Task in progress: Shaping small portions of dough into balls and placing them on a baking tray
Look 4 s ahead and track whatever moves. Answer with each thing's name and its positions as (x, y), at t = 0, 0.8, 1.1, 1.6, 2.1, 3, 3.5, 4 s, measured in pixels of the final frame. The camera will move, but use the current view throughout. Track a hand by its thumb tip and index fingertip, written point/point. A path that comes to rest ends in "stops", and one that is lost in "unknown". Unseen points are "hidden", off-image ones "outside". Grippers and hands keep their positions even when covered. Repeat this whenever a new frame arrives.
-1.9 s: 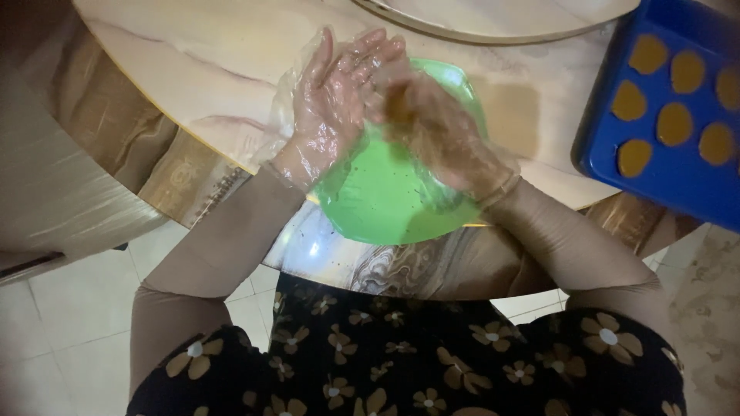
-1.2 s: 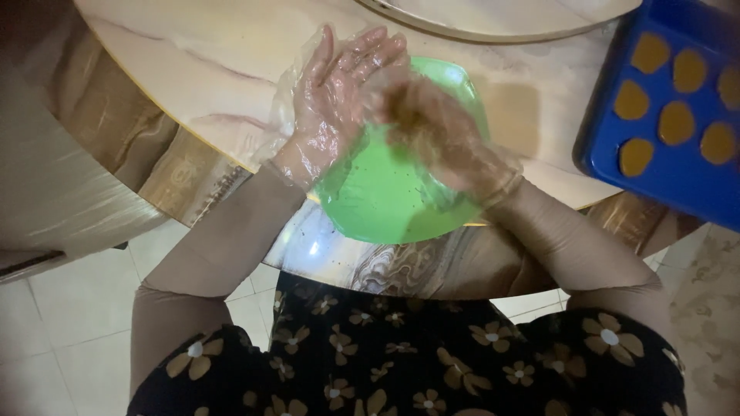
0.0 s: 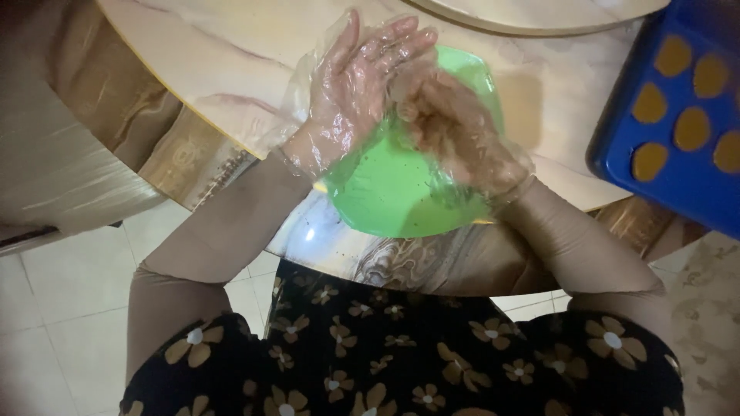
small brown dough portion: (424, 102) (408, 96) (401, 93) (385, 96) (372, 97) (374, 110) (375, 118) hidden
left hand: (350, 14)/(414, 22) (352, 12)/(413, 20) (349, 9)/(408, 20) (360, 24)/(443, 37) (334, 18)/(411, 20) (328, 15)/(384, 65) (321, 28)/(433, 24) (317, 19)/(434, 7)
right hand: (424, 87)/(412, 105) (469, 65)/(452, 115) (435, 82)/(395, 80) (401, 118)/(391, 79) (415, 143)/(404, 90) (384, 116)/(347, 115) (407, 182)/(420, 124) (364, 171)/(360, 145)

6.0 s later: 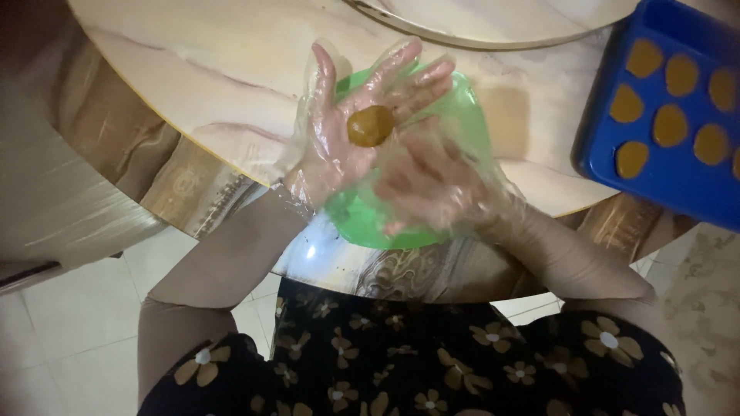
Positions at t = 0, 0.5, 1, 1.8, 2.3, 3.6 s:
left hand: (310, 57)/(423, 56) (317, 58)/(408, 30) (322, 57)/(417, 52) (412, 68)/(493, 63) (319, 48)/(404, 42) (333, 64)/(412, 70)
right hand: (382, 198)/(388, 159) (347, 200)/(341, 138) (343, 196)/(348, 124) (345, 202)/(353, 137) (354, 189)/(339, 125) (371, 139)/(365, 110)

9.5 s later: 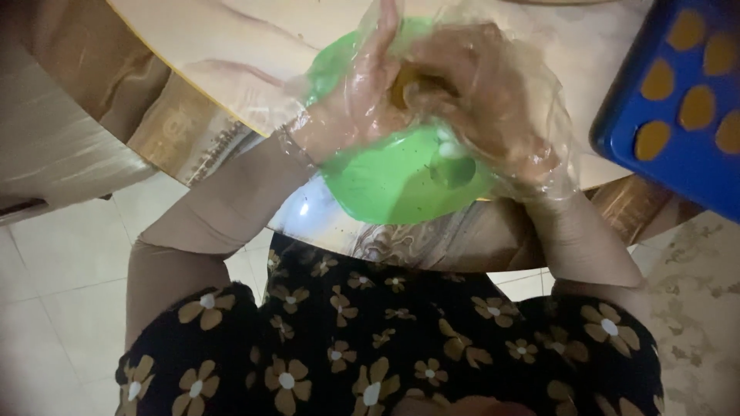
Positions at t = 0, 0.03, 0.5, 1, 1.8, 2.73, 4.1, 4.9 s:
small brown dough portion: (410, 89) (411, 92) (392, 88) (379, 69) (380, 85) hidden hidden (392, 99)
left hand: (384, 3)/(482, 69) (386, 4)/(488, 62) (369, 2)/(399, 52) outside/(430, 23) outside/(448, 18) outside/(449, 8) outside/(440, 33) (377, 6)/(460, 51)
right hand: (407, 75)/(401, 73) (403, 81)/(400, 85) (408, 99)/(406, 68) (403, 167)/(390, 65) (386, 131)/(401, 75) (440, 102)/(399, 143) (453, 139)/(441, 129) (406, 102)/(417, 30)

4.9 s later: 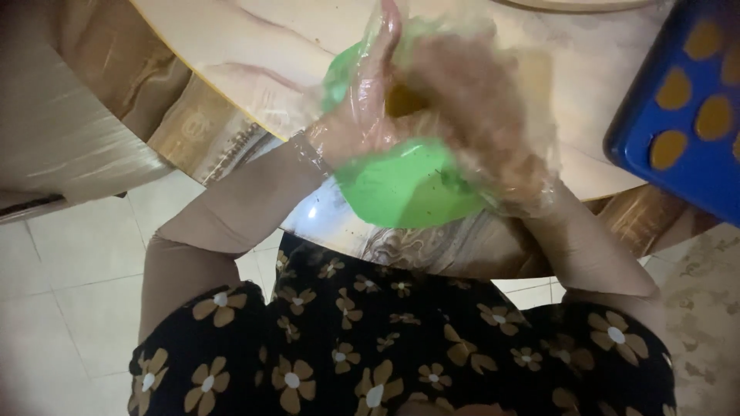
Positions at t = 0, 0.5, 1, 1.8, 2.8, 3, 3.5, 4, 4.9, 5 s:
small brown dough portion: (404, 98) (432, 72) (429, 84) (424, 101) (401, 92) (398, 90) (415, 99) hidden hidden hidden
left hand: (391, 5)/(473, 51) (377, 5)/(463, 33) outside outside/(450, 5) outside/(468, 10) outside outside/(420, 31) outside/(474, 7) outside outside
right hand: (418, 101)/(431, 30) (477, 71)/(483, 62) (389, 157)/(386, 78) (417, 100)/(431, 89) (379, 163)/(374, 76) (384, 162)/(405, 91) (393, 97)/(402, 83) (462, 150)/(459, 132) (392, 164)/(391, 75) (374, 164)/(369, 87)

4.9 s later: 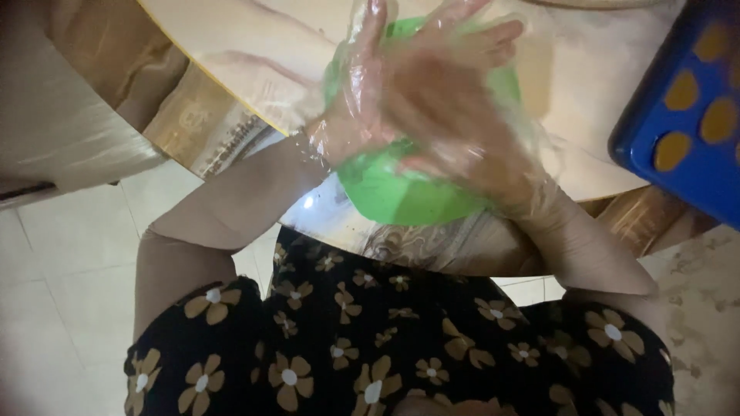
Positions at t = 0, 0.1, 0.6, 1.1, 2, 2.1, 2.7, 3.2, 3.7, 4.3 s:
small brown dough portion: hidden hidden (404, 114) (419, 115) (408, 92) (408, 93) (410, 107) (409, 101) (415, 110) (426, 106)
left hand: outside outside (399, 10)/(497, 27) (390, 9)/(469, 17) (433, 22)/(544, 25) (528, 58)/(636, 75) (396, 3)/(466, 46) (391, 5)/(469, 22) (392, 16)/(461, 83) (400, 24)/(456, 101)
right hand: (399, 166)/(401, 76) (380, 164)/(378, 87) (425, 91)/(432, 57) (443, 136)/(418, 93) (498, 54)/(513, 115) (452, 38)/(490, 57) (424, 96)/(437, 96) (432, 83)/(448, 59) (412, 98)/(413, 84) (402, 124)/(419, 77)

